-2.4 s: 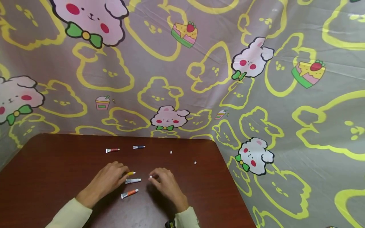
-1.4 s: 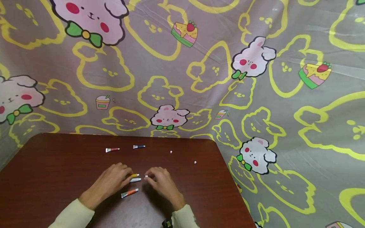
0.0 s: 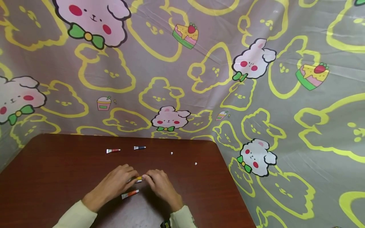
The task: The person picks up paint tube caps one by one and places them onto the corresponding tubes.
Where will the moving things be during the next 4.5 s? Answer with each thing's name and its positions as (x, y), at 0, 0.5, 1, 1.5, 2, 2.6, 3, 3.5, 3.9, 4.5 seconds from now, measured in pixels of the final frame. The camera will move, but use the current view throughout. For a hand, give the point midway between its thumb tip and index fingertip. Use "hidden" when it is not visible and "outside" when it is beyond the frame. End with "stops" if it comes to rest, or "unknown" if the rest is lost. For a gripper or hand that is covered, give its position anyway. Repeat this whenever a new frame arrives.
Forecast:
yellow paint tube: (138, 178) (139, 177) (139, 178) (138, 177) (139, 177) (140, 178) (140, 178) (139, 179) (134, 179) (122, 184)
small white cap: hidden (145, 176) (145, 178) (145, 176) (145, 177) (146, 177) (146, 178) (145, 178) (139, 178) (127, 182)
left hand: (137, 179) (138, 178) (138, 180) (137, 179) (138, 179) (138, 180) (139, 180) (138, 181) (131, 181) (122, 185)
right hand: (143, 179) (142, 177) (143, 179) (143, 177) (144, 179) (144, 179) (145, 180) (144, 181) (147, 178) (157, 174)

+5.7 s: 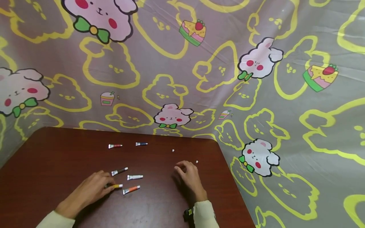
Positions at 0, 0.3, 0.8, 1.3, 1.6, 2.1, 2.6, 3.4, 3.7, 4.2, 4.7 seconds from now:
left hand: (114, 188) (112, 188) (110, 188) (112, 187) (111, 179) (112, 165) (113, 158) (113, 151) stops
right hand: (176, 167) (179, 165) (188, 163) (193, 162) (195, 162) (197, 162) (199, 162) (197, 163) stops

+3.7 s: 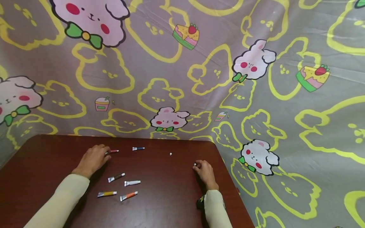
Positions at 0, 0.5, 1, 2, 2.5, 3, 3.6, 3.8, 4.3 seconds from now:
red paint tube: (112, 151) (113, 151) (114, 151) (114, 152) (115, 153) (117, 154) (120, 157) (121, 158) (124, 159)
small white cap: (195, 164) (195, 164) (195, 166) (193, 164) (191, 163) (188, 164) (185, 166) stops
left hand: (109, 155) (111, 154) (110, 153) (109, 153) (110, 154) (112, 157) (116, 159) (117, 159) (120, 161)
right hand: (194, 166) (194, 166) (193, 167) (192, 165) (190, 164) (187, 165) (183, 167) stops

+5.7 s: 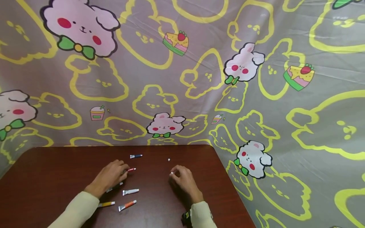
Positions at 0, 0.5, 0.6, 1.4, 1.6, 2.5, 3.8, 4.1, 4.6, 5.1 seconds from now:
red paint tube: (131, 170) (134, 171) (135, 171) (139, 174) (140, 173) (145, 177) stops
small white cap: (172, 173) (169, 174) (168, 174) (163, 176) (162, 176) (156, 177) (150, 179) stops
left hand: (127, 171) (131, 172) (131, 172) (136, 175) (137, 175) (141, 179) (143, 180) stops
right hand: (170, 174) (168, 176) (167, 176) (161, 178) (160, 178) (154, 179) (149, 180) (150, 180) (151, 177) (151, 180)

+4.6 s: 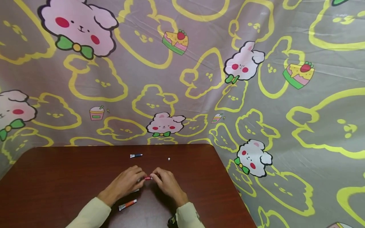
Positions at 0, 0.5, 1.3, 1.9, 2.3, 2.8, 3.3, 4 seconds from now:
right hand: (151, 177) (150, 180) (152, 179) (152, 179) (153, 179) (154, 179) (155, 178) (160, 172)

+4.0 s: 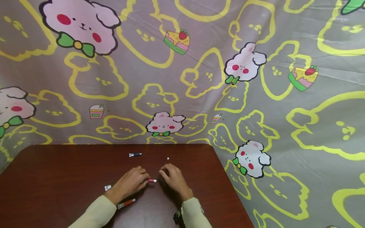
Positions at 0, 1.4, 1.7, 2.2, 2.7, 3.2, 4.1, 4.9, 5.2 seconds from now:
red paint tube: (150, 181) (153, 186) stops
small white cap: (155, 181) (157, 186) stops
left hand: (147, 181) (150, 186) (150, 187) (150, 188) (150, 189) (150, 189) (151, 187) (151, 183) (150, 181)
right hand: (160, 172) (166, 165) (167, 163) (168, 161) (168, 160) (168, 159) (167, 159) (167, 160) (167, 162)

